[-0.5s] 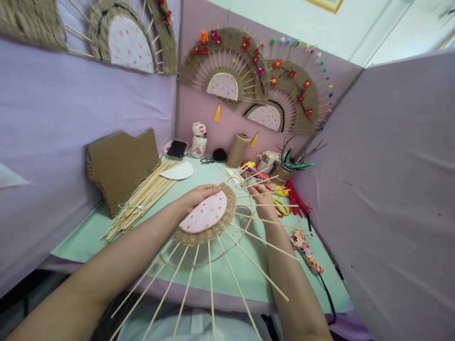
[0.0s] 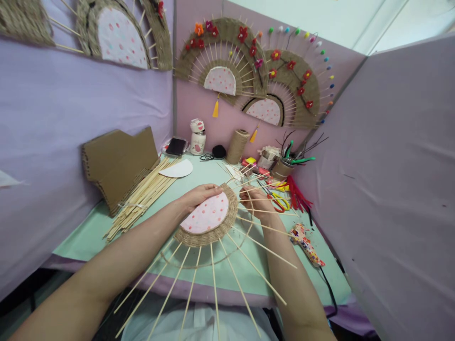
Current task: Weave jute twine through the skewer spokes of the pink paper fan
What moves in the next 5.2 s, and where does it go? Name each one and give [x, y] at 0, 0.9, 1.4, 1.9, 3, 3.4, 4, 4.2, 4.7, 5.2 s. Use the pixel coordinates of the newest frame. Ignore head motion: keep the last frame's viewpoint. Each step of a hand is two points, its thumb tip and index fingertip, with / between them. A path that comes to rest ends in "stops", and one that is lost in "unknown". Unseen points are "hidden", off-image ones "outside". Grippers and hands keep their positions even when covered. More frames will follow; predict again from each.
pink paper fan with skewer spokes: [208, 223] [209, 223] [209, 223] [209, 222] [209, 222] [209, 222] [209, 222] [209, 222] [210, 225] [213, 232]
jute twine strand: [250, 204] [250, 202] [251, 201] [251, 202] [251, 201] [251, 201] [251, 201] [251, 201] [252, 202] [257, 211]
left hand: [225, 190]/[221, 192] [226, 190]/[222, 193] [226, 191]/[222, 193] [224, 190]/[222, 193] [224, 190]/[220, 193] [224, 189]/[220, 193] [225, 190]/[221, 193] [225, 191]/[221, 194] [226, 192]/[222, 195] [231, 199]/[227, 202]
right hand: [243, 186]/[246, 192] [242, 187]/[242, 186] [242, 186]/[242, 186] [245, 187]/[244, 187] [247, 188]/[247, 188] [245, 192]/[245, 188] [245, 189]/[245, 185] [242, 190]/[242, 187] [242, 190]/[243, 188] [235, 192]/[236, 187]

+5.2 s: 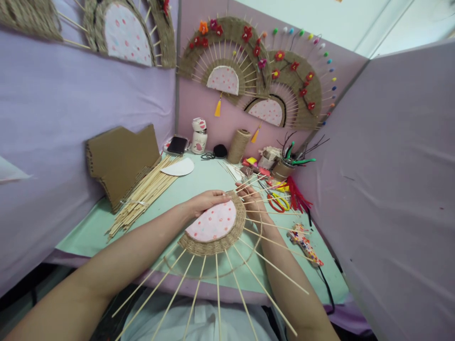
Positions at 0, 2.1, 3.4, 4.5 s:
right hand: [237, 191]/[237, 186] [246, 189]/[248, 191] [244, 192]/[244, 193] [232, 197]/[233, 194]

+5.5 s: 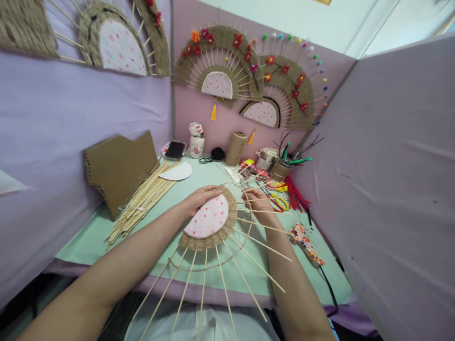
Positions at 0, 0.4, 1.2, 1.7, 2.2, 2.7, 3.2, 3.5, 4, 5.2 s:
pink paper fan with skewer spokes: [210, 225] [211, 223] [210, 216] [210, 225] [211, 226] [211, 226] [211, 227] [211, 227] [211, 227] [208, 217]
floral hot glue gun: [304, 242] [303, 240] [322, 228] [265, 166] [243, 176] [242, 176] [242, 176] [241, 176] [240, 176] [303, 224]
right hand: [245, 194]/[244, 193] [299, 232]/[305, 228] [320, 232]/[319, 232] [264, 174]/[270, 184] [241, 176]/[247, 189] [240, 176]/[246, 190] [239, 177]/[247, 190] [239, 178]/[247, 191] [239, 178]/[248, 191] [299, 224]/[306, 232]

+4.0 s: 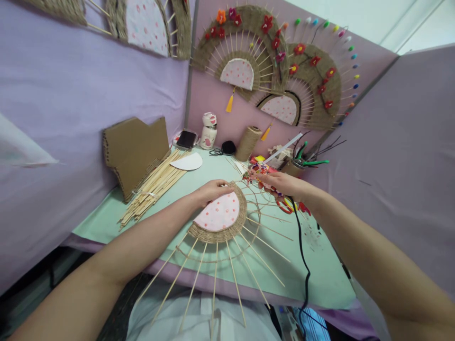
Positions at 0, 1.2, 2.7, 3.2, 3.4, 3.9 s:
pink paper fan with skewer spokes: [220, 220] [218, 209] [224, 233] stops
floral hot glue gun: [263, 171] [313, 226] [310, 240] stops
jute twine strand: [257, 203] [256, 205] [273, 217] stops
left hand: [237, 190]/[233, 190] [233, 181]/[226, 182] [248, 202]/[239, 199] [248, 202]/[239, 199] [247, 202]/[239, 199] [248, 204]/[249, 199]
right hand: [256, 173]/[261, 188] [308, 226]/[314, 235] [254, 196]/[252, 200] [252, 197]/[250, 199] [253, 195]/[253, 198] [251, 195]/[249, 194]

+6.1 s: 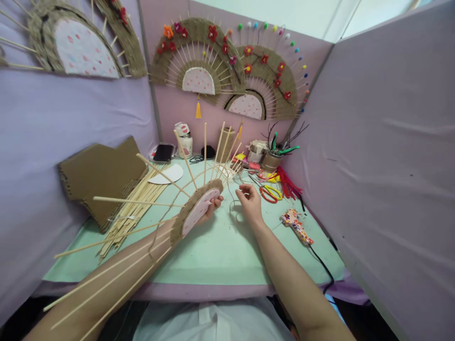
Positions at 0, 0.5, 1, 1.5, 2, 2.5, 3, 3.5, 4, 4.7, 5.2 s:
pink paper fan with skewer spokes: [195, 207] [196, 202] [221, 177] [223, 171] [225, 166] [207, 162] [208, 162] stops
jute twine strand: [234, 200] [229, 183] [249, 182] [258, 183] [259, 183] [242, 199] stops
right hand: [236, 191]/[238, 188] [226, 195]/[220, 199] [242, 186]/[240, 185] [248, 184]/[248, 182] [248, 185]/[246, 185] [249, 190]/[250, 192] [248, 189]/[247, 189] [246, 190]/[247, 190] [246, 189]/[247, 189] [248, 190]/[246, 189] [245, 194]/[243, 191]

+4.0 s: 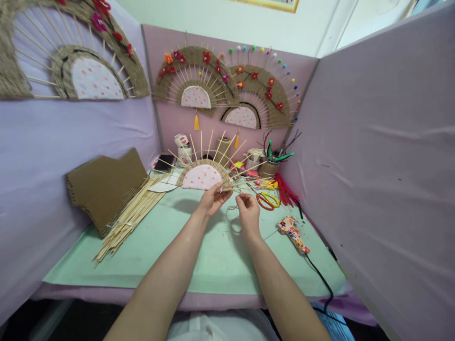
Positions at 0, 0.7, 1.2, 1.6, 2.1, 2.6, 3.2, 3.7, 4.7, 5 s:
pink paper fan with skewer spokes: [203, 171] [204, 171] [204, 172] [203, 171] [204, 172] [209, 173] [213, 175] [213, 179] [215, 186] [215, 187]
floral hot glue gun: [292, 233] [292, 233] [292, 233] [288, 228] [290, 228] [297, 222] [276, 219] [273, 221] stops
jute twine strand: [233, 208] [234, 208] [232, 207] [234, 216] [236, 218] [236, 218] [238, 219] stops
left hand: [223, 183]/[225, 181] [224, 182]/[227, 184] [224, 182]/[226, 187] [223, 182]/[224, 186] [224, 182]/[226, 186] [233, 189]/[239, 188] [239, 193]/[245, 191] [240, 196]/[245, 194] [240, 201]/[242, 205] [240, 201]/[243, 204]
right hand: [238, 196]/[240, 196] [239, 197]/[238, 196] [236, 201]/[234, 198] [279, 226]/[282, 219] [290, 233]/[297, 228] [293, 229]/[289, 228] [266, 224]/[264, 224] [264, 225]/[264, 218] stops

